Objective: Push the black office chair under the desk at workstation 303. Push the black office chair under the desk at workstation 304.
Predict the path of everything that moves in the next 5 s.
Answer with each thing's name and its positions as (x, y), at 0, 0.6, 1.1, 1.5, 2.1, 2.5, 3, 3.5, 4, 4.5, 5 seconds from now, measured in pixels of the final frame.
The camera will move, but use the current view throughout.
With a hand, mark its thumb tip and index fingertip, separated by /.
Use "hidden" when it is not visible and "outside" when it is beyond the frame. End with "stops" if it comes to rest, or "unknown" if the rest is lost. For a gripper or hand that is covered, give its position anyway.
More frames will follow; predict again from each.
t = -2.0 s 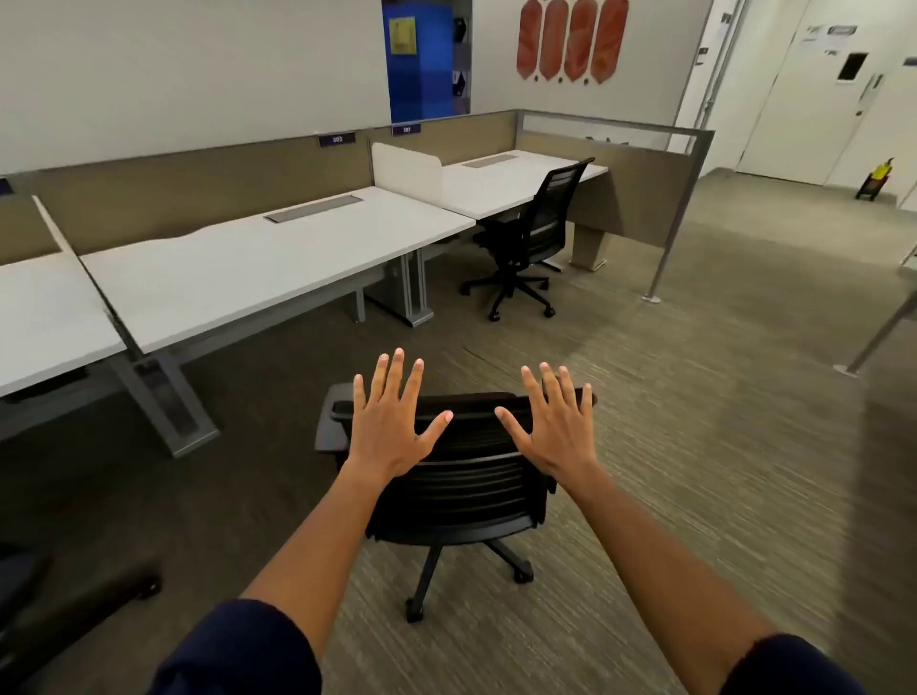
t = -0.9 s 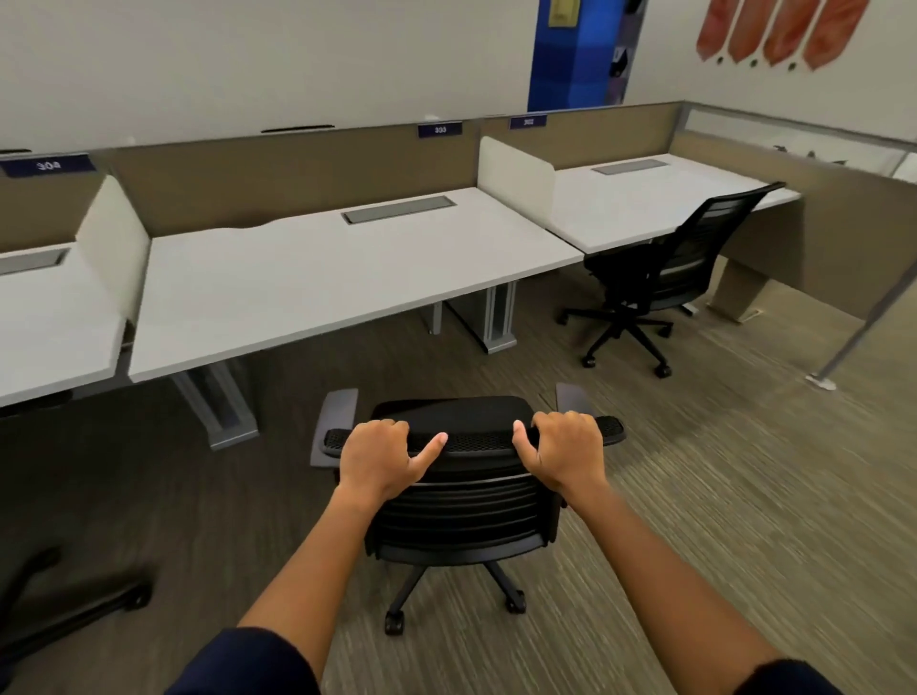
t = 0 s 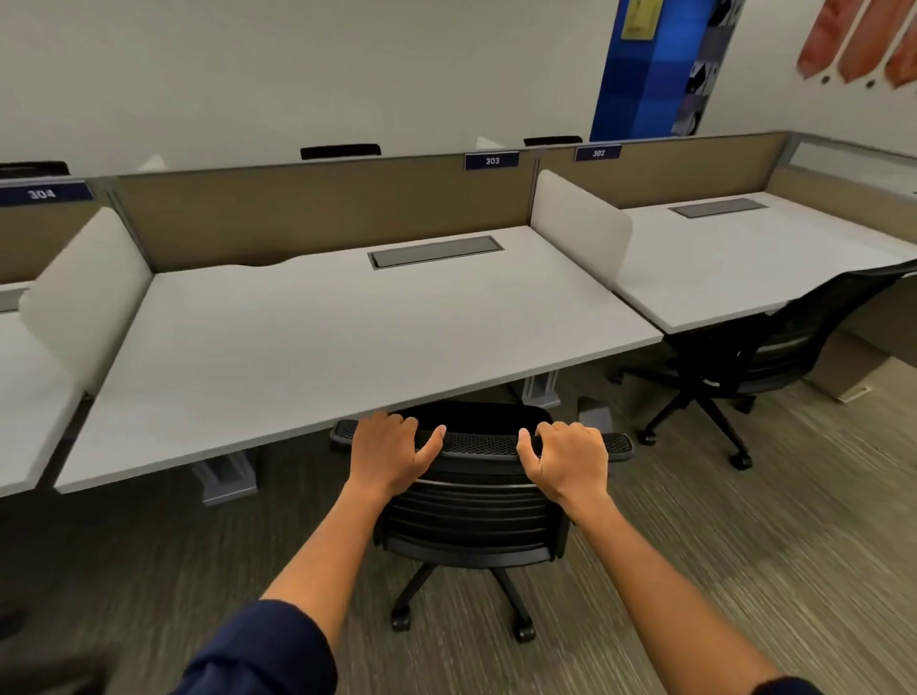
black office chair: (473, 499) (486, 456) outside stops
left hand: (441, 425)/(401, 454) (447, 391)/(413, 366) (308, 458)/(251, 422) outside unknown
right hand: (525, 430)/(548, 460) (512, 381)/(525, 376) (345, 435)/(358, 380) outside/(26, 569) unknown

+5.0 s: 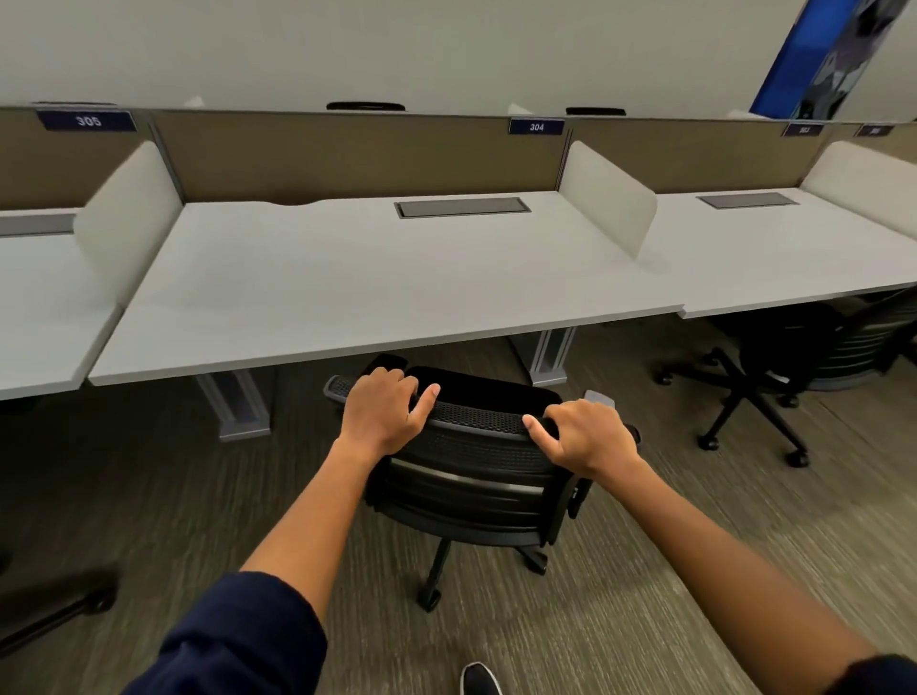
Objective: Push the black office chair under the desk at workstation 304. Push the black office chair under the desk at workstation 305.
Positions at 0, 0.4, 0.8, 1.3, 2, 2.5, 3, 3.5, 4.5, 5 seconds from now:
black office chair: (470, 473) (464, 435) (455, 413) (459, 401) (360, 410) stops
black office chair: (36, 619) (36, 619) (36, 619) (36, 619) (36, 619) (36, 619) (36, 619) (36, 619) outside outside
left hand: (433, 386)/(402, 410) (430, 338)/(407, 359) (435, 301)/(415, 327) (453, 302)/(433, 299) (337, 345)/(294, 314) outside unknown
right hand: (524, 416)/(566, 439) (513, 356)/(548, 375) (517, 316)/(527, 316) (528, 301)/(533, 279) (377, 326)/(381, 280) outside outside unknown

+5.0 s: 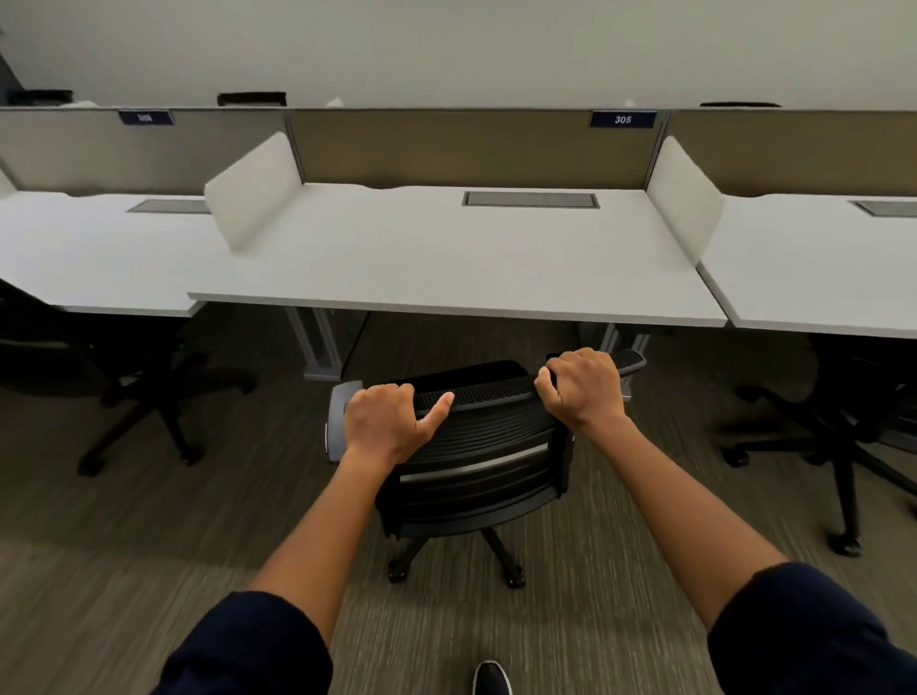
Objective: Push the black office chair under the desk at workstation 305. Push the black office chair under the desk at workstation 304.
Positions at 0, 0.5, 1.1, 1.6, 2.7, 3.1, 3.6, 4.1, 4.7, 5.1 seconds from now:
black office chair: (470, 461) (467, 413) (456, 383) (452, 378) (446, 396) (440, 391) (443, 376) (446, 369) (466, 369) (466, 369)
left hand: (447, 395)/(400, 426) (440, 314)/(403, 343) (418, 274)/(387, 301) (413, 259)/(393, 258) (381, 289)/(364, 309) (369, 279)/(347, 302) (382, 261)/(358, 285) (390, 250)/(367, 278) (426, 280)/(415, 246) (521, 335)/(523, 287)
right hand: (544, 366)/(566, 392) (521, 300)/(531, 317) (491, 270)/(500, 267) (492, 263)/(499, 257) (465, 292)/(488, 309) (453, 285)/(472, 313) (465, 268)/(481, 290) (468, 254)/(486, 276) (460, 283)/(491, 258) (558, 342)/(614, 314)

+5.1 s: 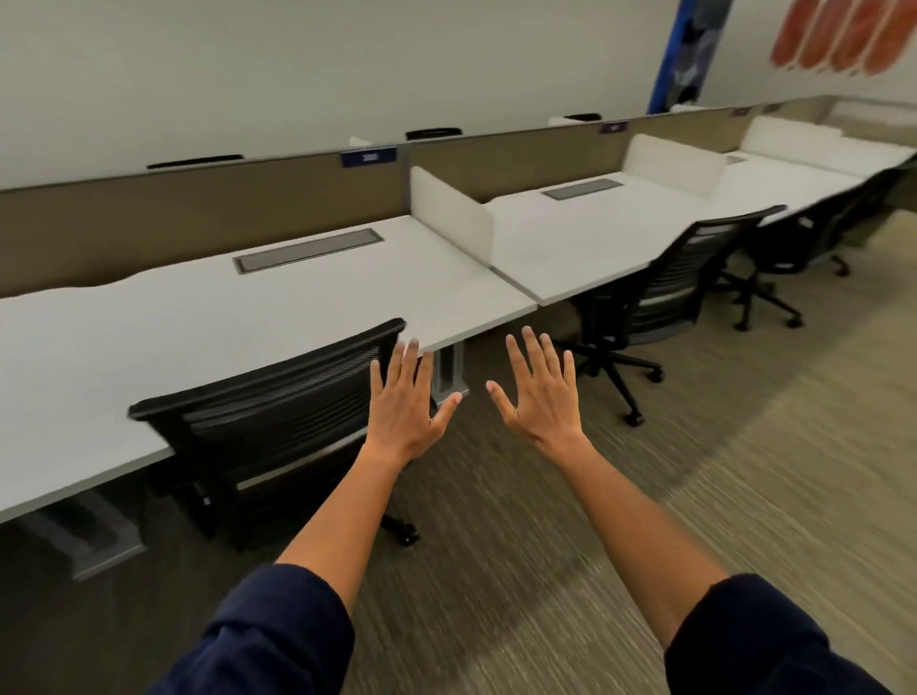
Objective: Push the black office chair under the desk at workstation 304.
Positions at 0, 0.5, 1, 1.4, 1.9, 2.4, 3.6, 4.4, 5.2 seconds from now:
left hand: (457, 392)/(424, 346) (697, 405)/(665, 353) (888, 388)/(850, 338) (905, 350)/(869, 312) (863, 272)/(835, 247) (790, 233)/(765, 214) (729, 213)/(714, 230) (741, 211)/(747, 227) (723, 203)/(713, 223)
right hand: (492, 383)/(517, 338) (722, 399)/(755, 360) (916, 389)/outside outside (896, 274)/outside (820, 236)/(826, 219) (751, 206)/(755, 217) (765, 204)/(778, 212) (741, 200)/(728, 197)

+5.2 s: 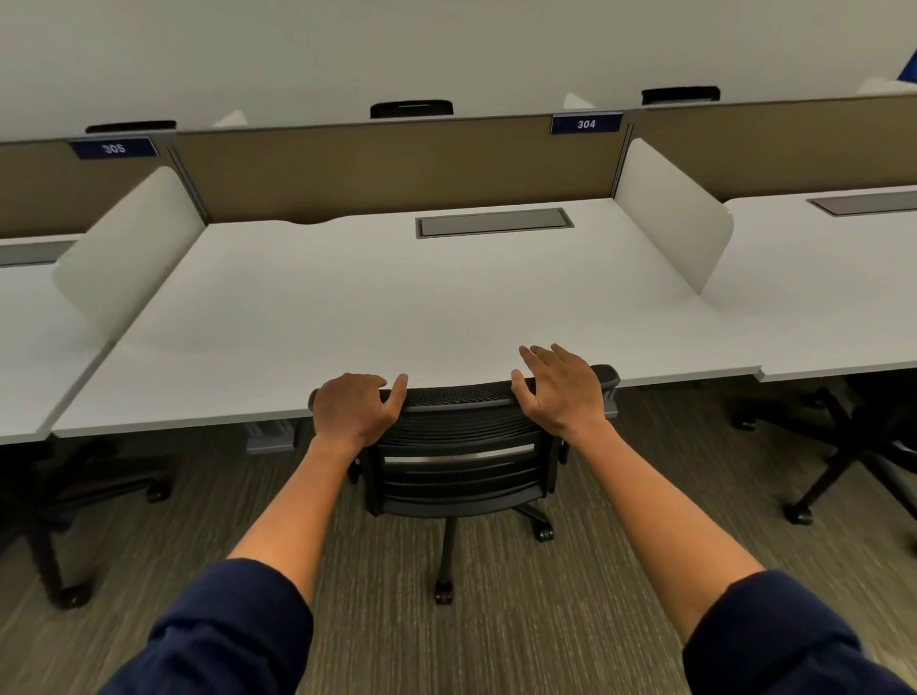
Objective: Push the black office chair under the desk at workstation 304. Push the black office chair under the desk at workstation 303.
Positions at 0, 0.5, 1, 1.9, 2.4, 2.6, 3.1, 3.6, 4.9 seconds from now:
black office chair: (877, 418) (877, 418) (877, 418) (877, 418) (877, 418) (877, 418) (877, 418) (877, 418) outside
black office chair: (458, 456) (454, 449) (450, 450) (448, 439) stops
left hand: (404, 376)/(376, 412) (394, 373)/(363, 415) (377, 380)/(347, 425) (559, 393)/(534, 343) (895, 499)/(859, 422) outside outside outside outside
right hand: (515, 373)/(527, 349) (505, 367)/(516, 358) (492, 375)/(525, 406) (628, 395)/(666, 353) outside outside outside outside outside

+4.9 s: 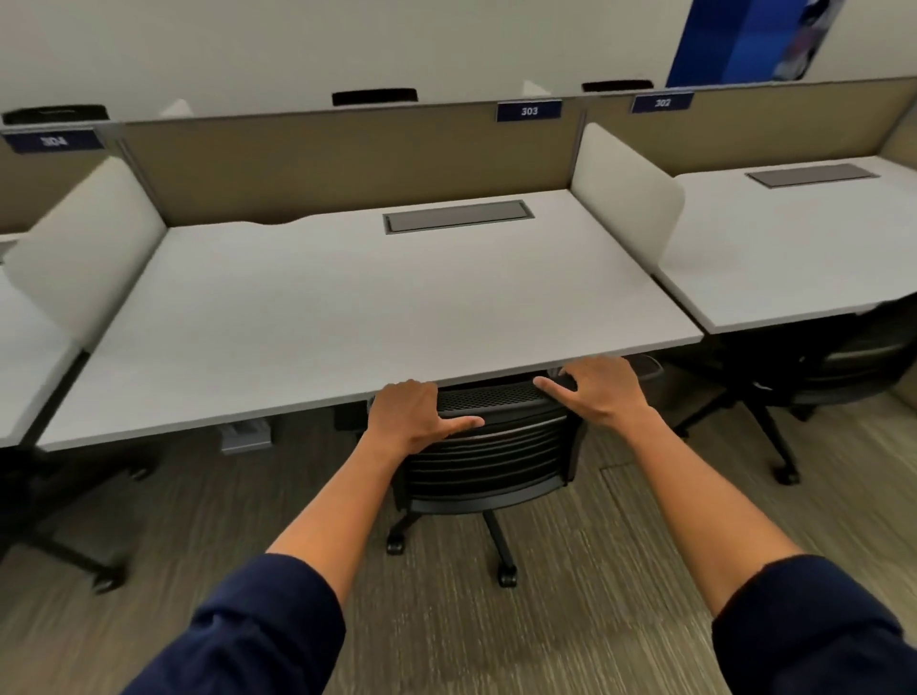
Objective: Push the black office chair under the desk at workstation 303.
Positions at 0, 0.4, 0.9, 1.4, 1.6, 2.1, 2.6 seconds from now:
black office chair: (490, 451) (483, 461) (455, 472) (440, 471) (440, 466) (436, 448) (430, 437)
left hand: (483, 422)/(419, 419) (458, 444)/(396, 440) (415, 461)/(349, 455) (385, 441)/(320, 441) (382, 429)/(318, 429) (394, 397)/(333, 400) (386, 380)/(338, 382)
right hand: (536, 375)/(581, 396) (524, 388)/(564, 413) (488, 403)/(530, 431) (469, 393)/(506, 421) (467, 383)/(502, 411) (467, 354)/(500, 379) (454, 344)/(491, 369)

